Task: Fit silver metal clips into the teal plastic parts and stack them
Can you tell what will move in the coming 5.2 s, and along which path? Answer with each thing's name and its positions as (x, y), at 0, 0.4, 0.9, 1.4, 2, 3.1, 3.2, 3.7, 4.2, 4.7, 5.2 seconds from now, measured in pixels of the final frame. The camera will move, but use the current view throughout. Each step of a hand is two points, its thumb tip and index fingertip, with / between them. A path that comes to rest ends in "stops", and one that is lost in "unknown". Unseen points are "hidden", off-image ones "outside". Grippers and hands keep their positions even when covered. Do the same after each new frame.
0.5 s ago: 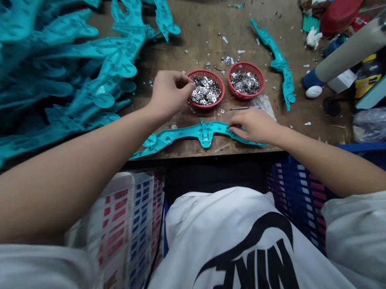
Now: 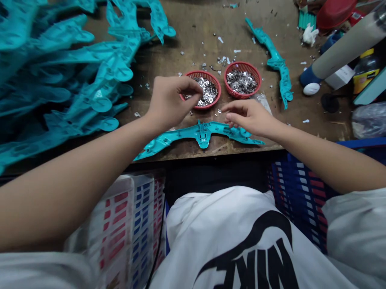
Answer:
teal plastic part: (203, 132) (203, 132) (208, 130) (209, 133) (207, 130) (207, 129) (206, 129) (209, 129) stops
small thin screwdriver: (242, 108) (242, 108) (242, 108) (242, 108) (240, 110) (230, 125) (230, 125) (238, 106) (233, 109) (230, 116) hidden
left hand: (204, 91)/(203, 96) (225, 128)/(217, 137) (213, 142)/(218, 134) (211, 144)/(220, 137) (210, 140)/(217, 134) (214, 137)/(220, 119) (212, 137)/(220, 120) (210, 138)/(221, 123) (210, 138)/(219, 127) (211, 138)/(220, 125) (211, 137)/(218, 123)
right hand: (220, 117)/(215, 116) (217, 134)/(219, 130) (226, 121)/(218, 127) (225, 126)/(218, 132) (243, 110)/(239, 111) (231, 125)/(228, 129) (231, 126)/(229, 130) (227, 115)/(225, 114) (225, 116)/(220, 116) (230, 121)/(226, 121) (226, 124)/(222, 127)

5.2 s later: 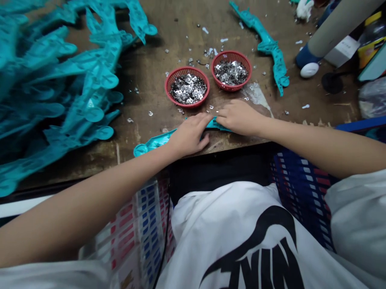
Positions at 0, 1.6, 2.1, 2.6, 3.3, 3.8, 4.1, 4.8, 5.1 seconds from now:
teal plastic part: (204, 125) (270, 44) (270, 47) (272, 40) (275, 28) stops
teal plastic part: hidden (96, 26) (96, 26) (96, 26) outside (199, 141) (201, 146) (195, 131) (196, 124)
left hand: (206, 134)/(213, 119) (219, 166)/(208, 171) (218, 167)/(207, 170) (177, 109)/(178, 109) (99, 61)/(62, 31) (215, 176)/(235, 169) (199, 157)/(221, 147) (188, 144)/(208, 133) (193, 129)/(198, 123)
right hand: (220, 119)/(218, 122) (269, 78)/(280, 56) (263, 94)/(279, 60) unknown

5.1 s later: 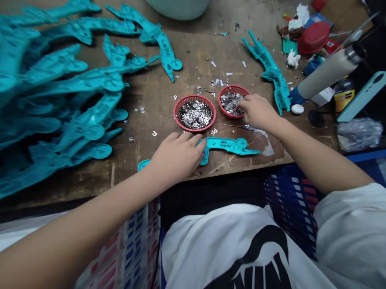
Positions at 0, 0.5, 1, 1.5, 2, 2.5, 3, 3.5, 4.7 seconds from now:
left hand: (198, 152)/(202, 146) (193, 118)/(194, 120) (185, 111)/(189, 113) (232, 121)/(236, 119) (224, 146)/(230, 126) (216, 150)/(219, 124) (204, 175)/(215, 158) (203, 176)/(215, 157) (191, 114)/(195, 117)
right hand: (243, 113)/(233, 111) (243, 106)/(234, 106) (240, 108)/(232, 102) (227, 115)/(220, 116) (220, 124)/(218, 123) (220, 139)/(215, 141) (221, 143)/(229, 140) (222, 142)/(228, 141) (233, 130)/(229, 133)

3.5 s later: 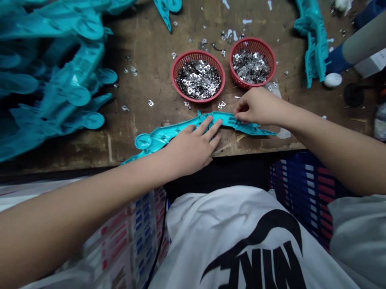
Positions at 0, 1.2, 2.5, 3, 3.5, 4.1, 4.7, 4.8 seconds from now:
small thin screwdriver: (262, 99) (262, 99) (262, 99) (247, 98) (233, 122) (236, 125) (237, 104) (233, 113)
left hand: (206, 156)/(220, 136) (193, 80)/(199, 85) (208, 153)/(224, 133) (207, 148)/(218, 127) (211, 137)/(221, 114) (209, 137)/(221, 109) (208, 136)/(222, 118) (208, 136)/(222, 118)
right hand: (229, 119)/(236, 118) (245, 103)/(239, 108) (231, 114)/(224, 120) (253, 99)/(252, 101) (239, 122)/(236, 123) (240, 120)/(238, 122) (226, 120)/(223, 118) (226, 122)/(223, 120)

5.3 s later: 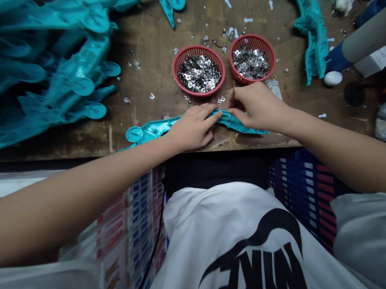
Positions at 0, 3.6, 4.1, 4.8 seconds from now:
teal plastic part: (200, 120) (308, 9) outside (315, 2)
small thin screwdriver: (233, 96) (242, 102) stops
left hand: (208, 131)/(222, 113) (212, 170)/(209, 172) (220, 174)/(214, 177) (227, 180)/(218, 171)
right hand: (228, 107)/(222, 105) (302, 51)/(325, 29) outside outside

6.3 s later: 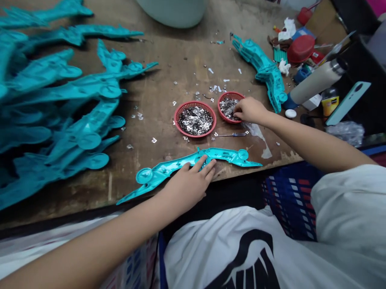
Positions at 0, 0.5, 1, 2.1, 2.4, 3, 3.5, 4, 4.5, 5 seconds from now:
left hand: (199, 190)/(215, 172) (201, 189)/(214, 171) (205, 176)/(216, 157) (186, 120)/(188, 119) (184, 119)/(186, 117) (192, 116)/(192, 111) (207, 125)/(211, 117) (181, 122)/(182, 121) (187, 122)/(188, 122) (227, 147)/(216, 146)
right hand: (235, 115)/(233, 115) (239, 117)/(235, 116) (232, 149)/(224, 151) (225, 154)/(224, 155) (223, 153)/(221, 150) (227, 133)/(219, 132) (226, 130)/(215, 125) (225, 137)/(216, 137) (225, 137)/(215, 136) (220, 143)/(209, 143)

